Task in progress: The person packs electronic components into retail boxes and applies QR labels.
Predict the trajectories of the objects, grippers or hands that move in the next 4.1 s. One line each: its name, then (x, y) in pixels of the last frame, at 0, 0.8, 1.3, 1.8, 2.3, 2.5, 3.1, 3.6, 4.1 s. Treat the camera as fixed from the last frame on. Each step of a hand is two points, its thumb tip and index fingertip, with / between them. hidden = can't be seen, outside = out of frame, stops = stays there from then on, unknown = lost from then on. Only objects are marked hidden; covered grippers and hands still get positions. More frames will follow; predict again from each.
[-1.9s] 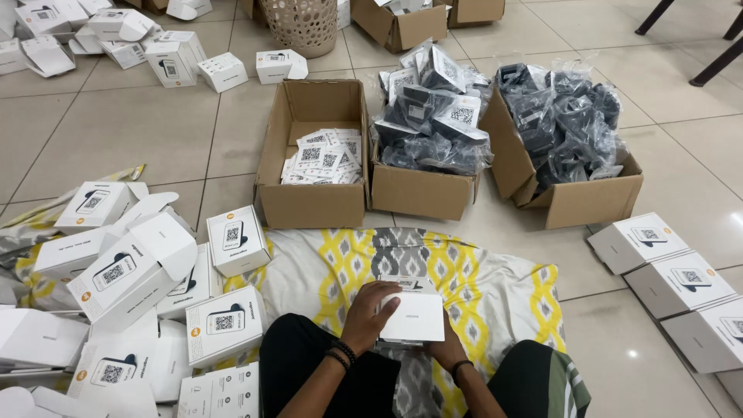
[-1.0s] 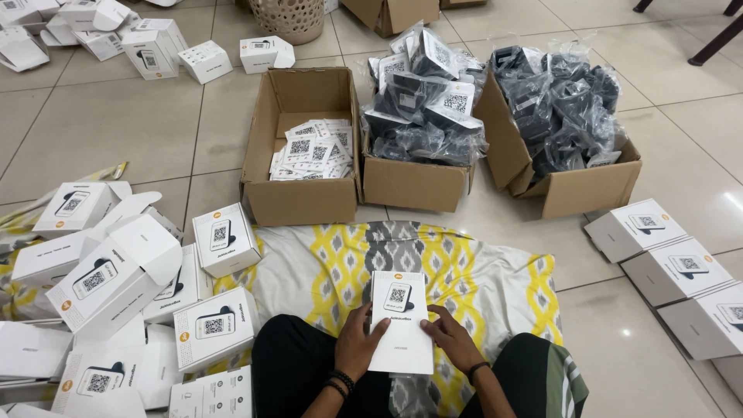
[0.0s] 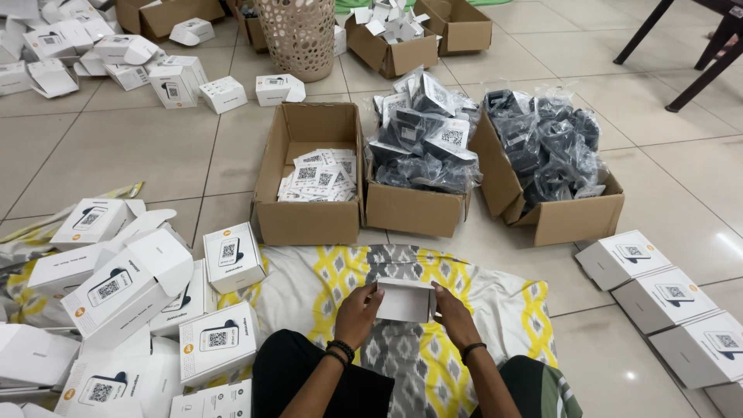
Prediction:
white retail box with QR picture: (405, 301) (404, 287) (405, 283) (401, 279) (400, 281) (399, 282) (567, 265) (605, 273) (593, 279)
left hand: (380, 292)/(376, 285) (380, 282)/(377, 275) (385, 286)/(384, 261) (398, 290)/(390, 263) (396, 297)/(392, 263) (393, 298)/(391, 265) (506, 302)/(512, 269) (491, 319)/(497, 299) (428, 295)/(432, 274)
right hand: (441, 288)/(434, 283) (432, 288)/(429, 276) (422, 291)/(426, 272) (405, 293)/(417, 260) (403, 297)/(410, 262) (402, 300)/(409, 261) (553, 288)/(588, 256) (577, 297)/(597, 277) (541, 284)/(561, 266)

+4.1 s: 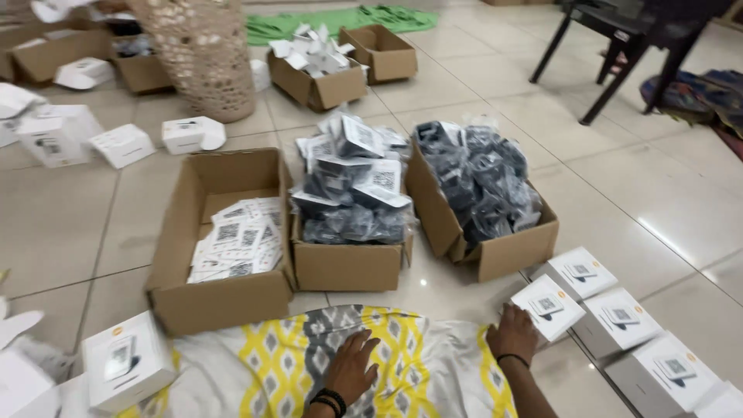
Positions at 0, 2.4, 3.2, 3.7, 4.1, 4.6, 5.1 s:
white retail box with QR picture: hidden (361, 403) (349, 413) (346, 404) (332, 386) (333, 367) outside
bagged QR payment device: (382, 185) (382, 185) (382, 185) (382, 185) (382, 185) (378, 197) (392, 201)
left hand: (373, 364)/(374, 337) outside/(389, 405) (324, 393)/(312, 372) (343, 411)/(349, 395) (353, 304)/(352, 292) (335, 309)/(335, 297) (330, 317)/(324, 297)

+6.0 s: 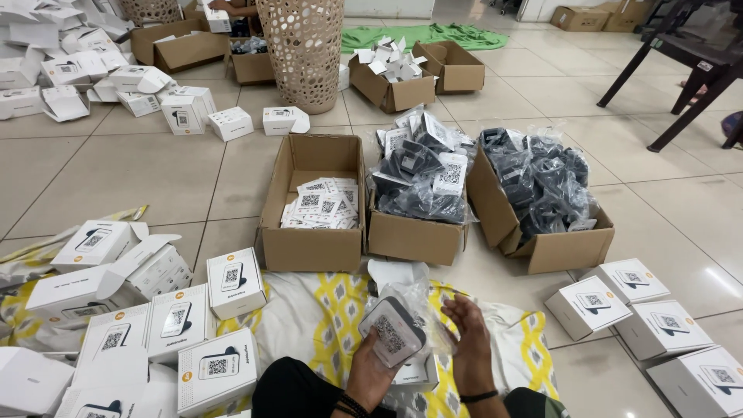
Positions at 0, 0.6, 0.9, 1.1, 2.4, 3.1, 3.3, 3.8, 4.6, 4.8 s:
white retail box with QR picture: (410, 360) (410, 360) (410, 360) (410, 360) (410, 360) (410, 360) (410, 360) (404, 340) (412, 348) (413, 349)
bagged QR payment device: (392, 332) (411, 352) (411, 358) (410, 363) (418, 380) (403, 356) stops
left hand: (371, 330)/(386, 322) (394, 332)/(385, 313) (399, 334)/(397, 322) (392, 329)/(385, 326) (408, 378)/(395, 371) (393, 341)/(381, 350) (391, 342)/(370, 332) (388, 317)/(380, 306) (387, 345)/(384, 309) (387, 346)/(384, 311)
right hand: (466, 314)/(455, 300) (436, 331)/(435, 322) (442, 338)/(436, 327) (454, 335)/(447, 334) (430, 381)/(439, 363) (411, 337)/(423, 326) (409, 337)/(421, 320) (423, 316)/(429, 312) (440, 323)/(422, 314) (441, 323)/(422, 314)

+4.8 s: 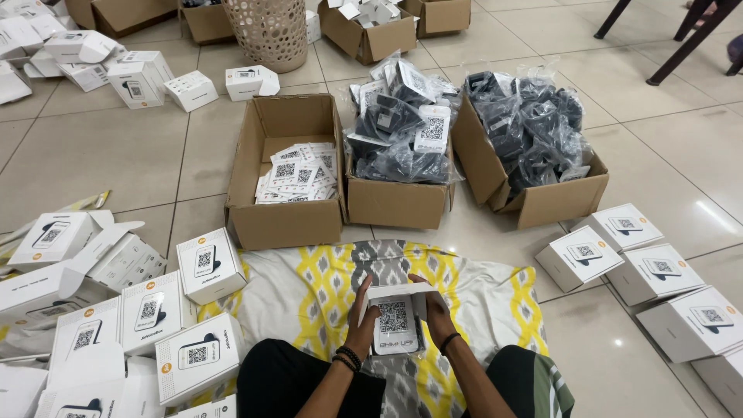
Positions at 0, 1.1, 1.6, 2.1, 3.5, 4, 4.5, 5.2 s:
white retail box with QR picture: (396, 320) (393, 327) (393, 336) (409, 311) (460, 313) (636, 307) (619, 291) (604, 291)
left hand: (376, 312)/(371, 276) (341, 322)/(367, 322) (379, 350)/(361, 320) (388, 310)/(380, 291) (443, 313)/(440, 287) (569, 309)/(575, 282) (580, 281)/(592, 262) (420, 269)/(423, 247)
right hand: (431, 284)/(411, 276) (425, 343)/(421, 320) (410, 351)/(420, 335) (434, 295)/(437, 277) (483, 303)/(484, 305) (653, 332)/(672, 325) (616, 307)/(640, 307) (475, 262)/(497, 245)

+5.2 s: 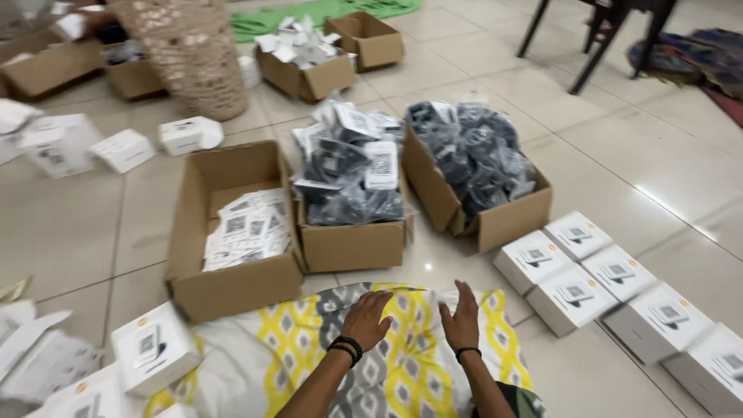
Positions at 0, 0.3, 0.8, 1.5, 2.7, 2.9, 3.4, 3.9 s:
white retail box with QR picture: outside outside outside (309, 357) (385, 388) (377, 391) (359, 396) (357, 397)
left hand: (388, 319)/(388, 294) (257, 356)/(248, 331) outside (265, 376)/(271, 360) (350, 379)/(348, 356) outside/(356, 404) outside outside/(350, 414)
right hand: (443, 302)/(462, 280) (300, 350)/(305, 322) outside/(186, 405) (342, 342)/(342, 316) (416, 408)/(417, 395) outside/(402, 404) outside/(391, 411) outside/(366, 401)

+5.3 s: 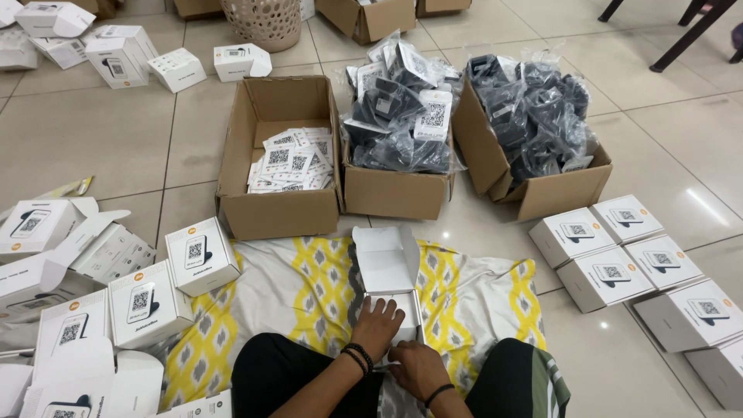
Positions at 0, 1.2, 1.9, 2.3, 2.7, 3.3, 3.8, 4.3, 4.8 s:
bagged QR payment device: (428, 157) (427, 151) (417, 325) (407, 337) (420, 357) (430, 357) (401, 328) (394, 321) (391, 320)
left hand: (388, 336)/(397, 312) (386, 272)/(384, 263) (407, 289)/(410, 290) (380, 285)/(375, 275) (374, 301)/(384, 294) (417, 371)/(406, 342) (386, 313)/(376, 331) (383, 321)/(368, 309) (386, 327)/(357, 300)
right hand: (395, 364)/(396, 364) (438, 148)/(442, 145) (446, 295)/(445, 285) (445, 295)/(453, 291) (447, 311)/(452, 284) (458, 328)/(453, 325) (418, 334)/(429, 319) (406, 327)/(420, 309) (403, 322)/(411, 301)

